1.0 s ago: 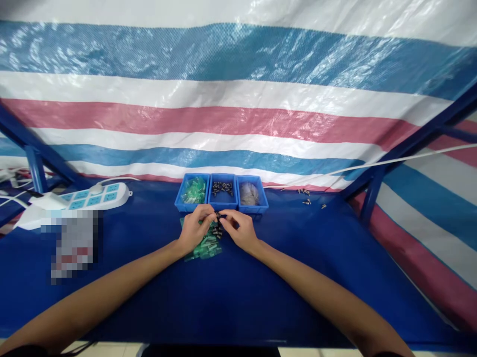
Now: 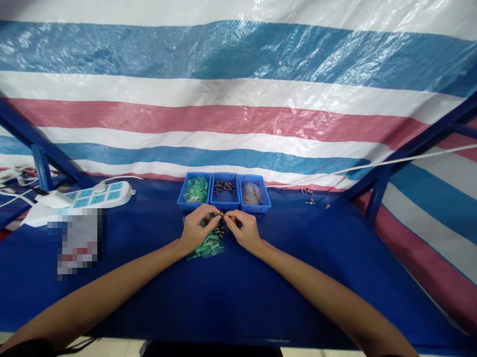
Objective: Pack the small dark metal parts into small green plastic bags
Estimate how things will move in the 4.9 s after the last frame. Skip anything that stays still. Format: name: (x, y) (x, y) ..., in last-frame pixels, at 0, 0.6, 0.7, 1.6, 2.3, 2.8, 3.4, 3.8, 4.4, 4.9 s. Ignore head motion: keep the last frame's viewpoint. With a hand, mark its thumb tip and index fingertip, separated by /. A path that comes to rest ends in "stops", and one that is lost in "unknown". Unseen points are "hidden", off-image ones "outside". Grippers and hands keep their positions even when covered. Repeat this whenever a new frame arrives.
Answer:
small dark metal part: (222, 214) (222, 212) (222, 211) (224, 212) (222, 214) (221, 213) (220, 219) (248, 204) hidden hidden
left hand: (218, 217)/(219, 213) (217, 214)/(220, 208) (217, 215)/(219, 206) (221, 217)/(222, 212) (215, 213)/(219, 214) (211, 210)/(210, 223) (219, 215)/(218, 224) (215, 214)/(206, 228) stops
right hand: (226, 217)/(223, 217) (228, 216)/(224, 214) (226, 217)/(223, 213) (227, 215)/(224, 219) (228, 215)/(224, 218) (228, 217)/(224, 217) (223, 223)/(220, 218) (250, 210)/(245, 200) (225, 232)/(227, 234) (223, 236)/(225, 235)

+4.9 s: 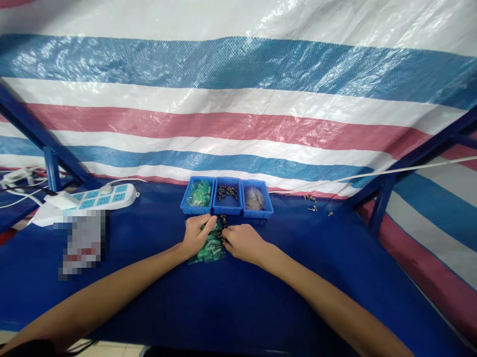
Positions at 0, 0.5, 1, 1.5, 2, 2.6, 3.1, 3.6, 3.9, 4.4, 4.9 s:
small dark metal part: (223, 235) (227, 216) stops
left hand: (215, 217)/(208, 233) (218, 216)/(219, 209) (222, 220)/(225, 215) (220, 219)/(219, 215) (217, 218)/(218, 213) (221, 219)/(221, 214) (222, 222)/(220, 212) (221, 221)/(222, 214) (220, 219)/(223, 215) (224, 222)/(225, 217) (224, 223)/(225, 217)
right hand: (225, 241)/(227, 240) (232, 218)/(228, 216) (229, 220)/(224, 217) (229, 224)/(224, 215) (229, 224)/(223, 217) (230, 224)/(223, 219) (228, 225)/(223, 219) (225, 226)/(224, 225) (228, 223)/(228, 221) stops

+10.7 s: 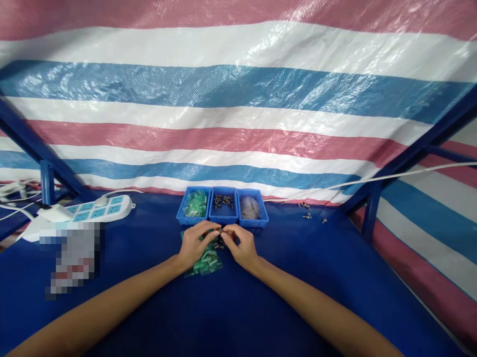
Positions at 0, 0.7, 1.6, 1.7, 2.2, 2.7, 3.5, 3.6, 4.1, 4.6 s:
small dark metal part: hidden hidden hidden hidden hidden (222, 238) (221, 228) stops
left hand: (218, 231)/(220, 227) (215, 231)/(217, 234) (210, 228)/(205, 245) (210, 227)/(204, 245) (210, 227)/(204, 246) (210, 227)/(207, 244) (217, 230)/(221, 225) (217, 230)/(222, 225) (219, 232)/(222, 228) (218, 230)/(218, 226)
right hand: (224, 233)/(222, 232) (226, 232)/(223, 231) (223, 237)/(220, 234) (227, 234)/(224, 230) (230, 227)/(230, 231) (224, 242)/(224, 241) (225, 230)/(226, 221) (226, 230)/(227, 223) (226, 230)/(228, 229) (225, 232)/(224, 224)

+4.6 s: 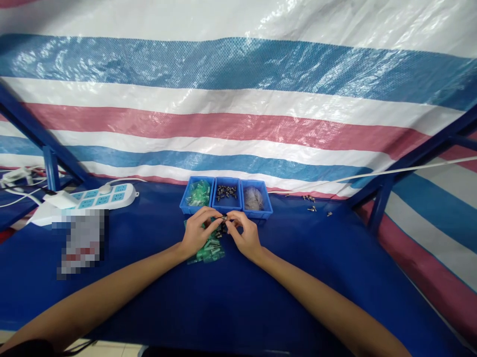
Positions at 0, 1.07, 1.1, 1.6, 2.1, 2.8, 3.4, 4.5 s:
left hand: (221, 220)/(221, 217) (221, 222)/(223, 220) (221, 222)/(223, 220) (218, 219)/(218, 226) (219, 218)/(221, 225) (221, 223)/(224, 218) (220, 221)/(220, 217) (222, 224)/(225, 218)
right hand: (228, 222)/(227, 215) (228, 222)/(225, 225) (228, 222)/(225, 227) (223, 227)/(223, 223) (226, 226)/(224, 222) (227, 222)/(225, 224) (230, 220)/(225, 219) (229, 221)/(228, 231)

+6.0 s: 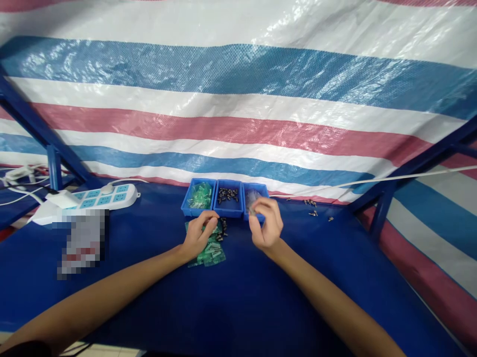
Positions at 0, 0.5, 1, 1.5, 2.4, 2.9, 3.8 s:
small green plastic bag: (214, 256) (214, 256) (214, 250) (226, 220) (226, 217) (225, 216) (224, 221)
left hand: (214, 219)/(217, 217) (211, 216)/(213, 215) (209, 215)/(211, 214) (222, 222)/(223, 220) (224, 224)/(215, 231) (222, 222)/(216, 228) (223, 224)/(220, 225)
right hand: (251, 213)/(248, 207) (218, 247)/(221, 242) (214, 261)/(218, 257) (232, 221)/(228, 221) (229, 222)/(234, 236) (229, 223)/(227, 231) (231, 223)/(228, 228)

